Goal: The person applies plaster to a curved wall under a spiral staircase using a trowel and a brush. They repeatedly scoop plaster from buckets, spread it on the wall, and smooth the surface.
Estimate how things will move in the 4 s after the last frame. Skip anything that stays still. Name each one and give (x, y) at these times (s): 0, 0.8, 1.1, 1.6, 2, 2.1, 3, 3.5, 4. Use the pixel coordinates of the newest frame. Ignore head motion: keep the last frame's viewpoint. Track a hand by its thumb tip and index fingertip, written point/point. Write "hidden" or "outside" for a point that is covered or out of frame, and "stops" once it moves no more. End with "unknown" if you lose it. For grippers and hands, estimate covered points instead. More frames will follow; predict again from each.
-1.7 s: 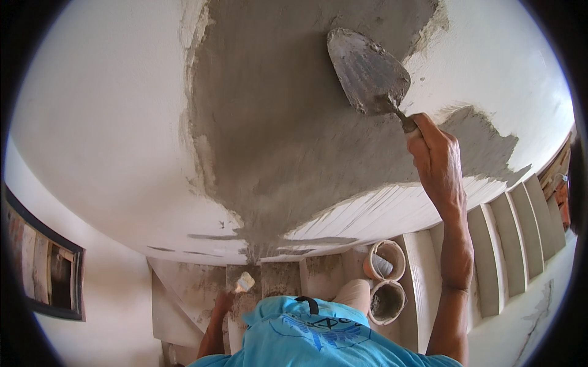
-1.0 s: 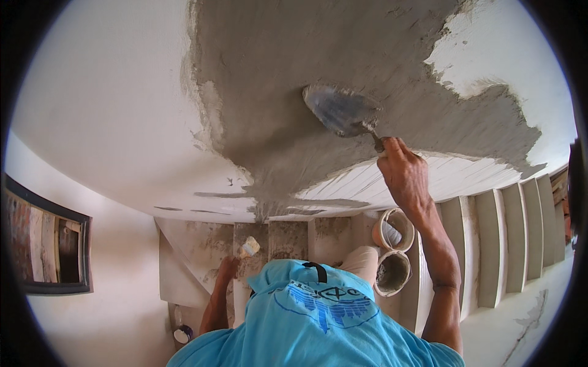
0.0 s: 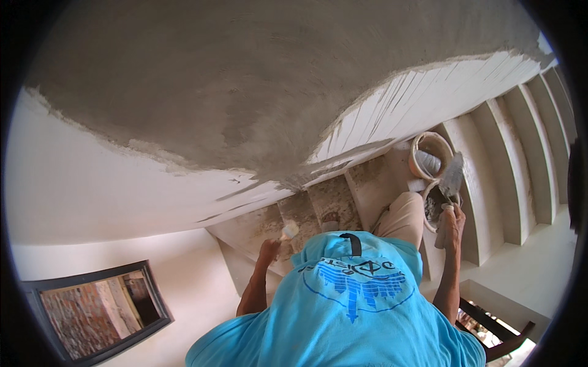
metal trowel with wooden handle: (449, 191) (446, 218) (442, 220) (439, 218) (447, 224) (447, 230) (430, 217) (432, 217) (434, 220)
paintbrush with wooden handle: (288, 232) (294, 120) (209, 169) (262, 120) (257, 196) (279, 208) (306, 193) (315, 188) (410, 181)
left hand: (279, 244)/(276, 249) (277, 158)/(268, 155) (213, 207)/(214, 203) (245, 166)/(239, 163) (247, 222)/(248, 223) (267, 224)/(266, 227) (288, 202)/(284, 207) (300, 194)/(295, 202) (392, 188)/(389, 196)
right hand: (446, 208)/(442, 208) (440, 227)/(436, 230) (437, 231)/(432, 235) (434, 230)/(430, 234) (443, 238)/(439, 235) (443, 242)/(440, 238) (431, 224)/(429, 226) (433, 222)/(435, 220) (397, 202)/(390, 196)

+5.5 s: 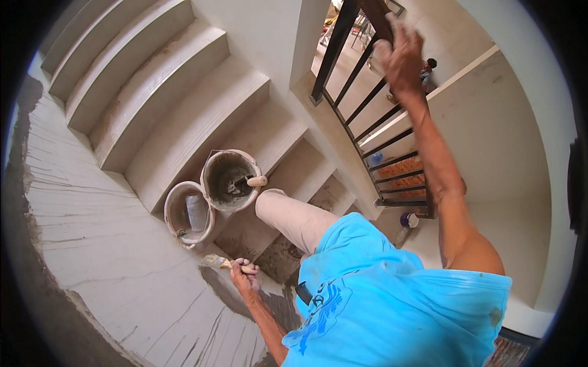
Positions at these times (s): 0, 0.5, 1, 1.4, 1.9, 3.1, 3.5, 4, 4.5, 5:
paintbrush with wooden handle: (222, 262) (209, 243) (185, 222) (170, 231) (174, 225) (183, 210) (197, 216) (200, 211) stops
left hand: (230, 262)/(240, 262) (228, 250)/(233, 251) (207, 237)/(213, 240) (198, 246)/(204, 249) (199, 237)/(204, 240) (197, 229)/(200, 234) (204, 230)/(205, 231) (207, 216)/(195, 214) (207, 216)/(193, 215) (193, 214)/(187, 221)
right hand: (375, 45)/(389, 21) (385, 45)/(401, 38) (391, 52)/(406, 40) (395, 52)/(407, 45) (392, 22)/(400, 20) (400, 23)/(413, 23) (403, 22)/(415, 26) (405, 17)/(415, 21) unknown

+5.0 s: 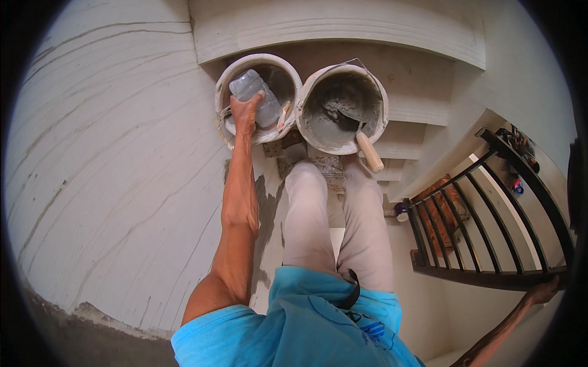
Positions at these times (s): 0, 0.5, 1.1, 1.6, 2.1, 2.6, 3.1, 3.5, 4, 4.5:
cut clear plastic bottle: (255, 96) (259, 96) (262, 98) (263, 102) (279, 95) (279, 97) (256, 106) (263, 97) stops
left hand: (262, 93)/(245, 90) (246, 86)/(249, 90) (253, 87)/(259, 97) (245, 97)/(250, 97) (274, 90)/(267, 90) (269, 92)/(268, 93) (233, 101)/(247, 102) (241, 117)/(241, 118) (250, 131)/(252, 134) (243, 116)/(248, 117)

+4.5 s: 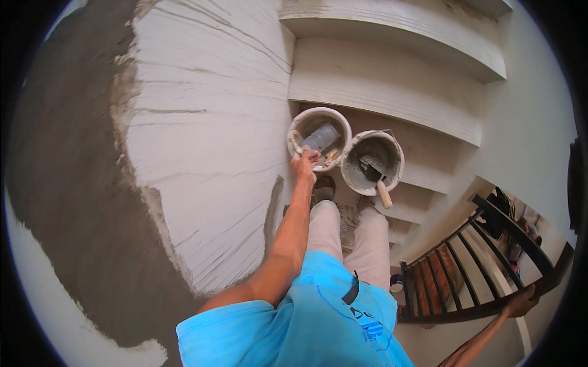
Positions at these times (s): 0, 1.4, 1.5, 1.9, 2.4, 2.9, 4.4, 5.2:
left hand: (306, 147)/(307, 150) (239, 154)/(232, 125) (241, 156)/(235, 127) (221, 108)/(203, 78) (209, 78)/(189, 44) (203, 83)/(173, 49) (165, 28)/outside (104, 82)/(56, 60)
right hand: (536, 284)/(537, 293) (533, 273)/(536, 284) (533, 273)/(536, 284) (533, 273)/(532, 277) (533, 271)/(534, 278) (533, 270)/(539, 277) (531, 269)/(537, 278) (533, 270)/(538, 284)

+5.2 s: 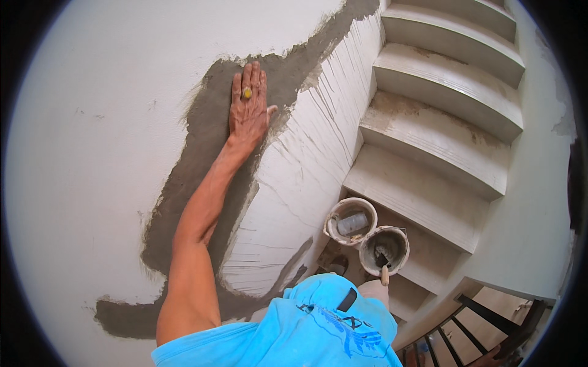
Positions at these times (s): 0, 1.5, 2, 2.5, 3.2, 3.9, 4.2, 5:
left hand: (275, 109)/(262, 72) (234, 98)/(206, 66) (298, 87)/(298, 55) (302, 104)/(305, 74) (308, 82)/(308, 52) (314, 63)/(314, 36) (319, 116)/(327, 90) unknown

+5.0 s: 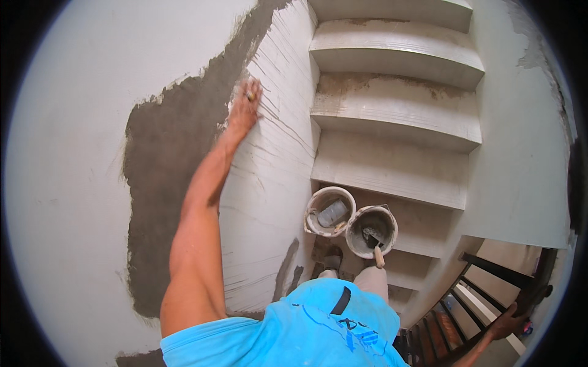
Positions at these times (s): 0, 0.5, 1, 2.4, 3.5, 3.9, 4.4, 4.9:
orange bucket with white-crusted rim: (330, 211) (330, 211) (330, 211) (329, 211) (335, 191) (343, 146) (363, 78) (368, 79)

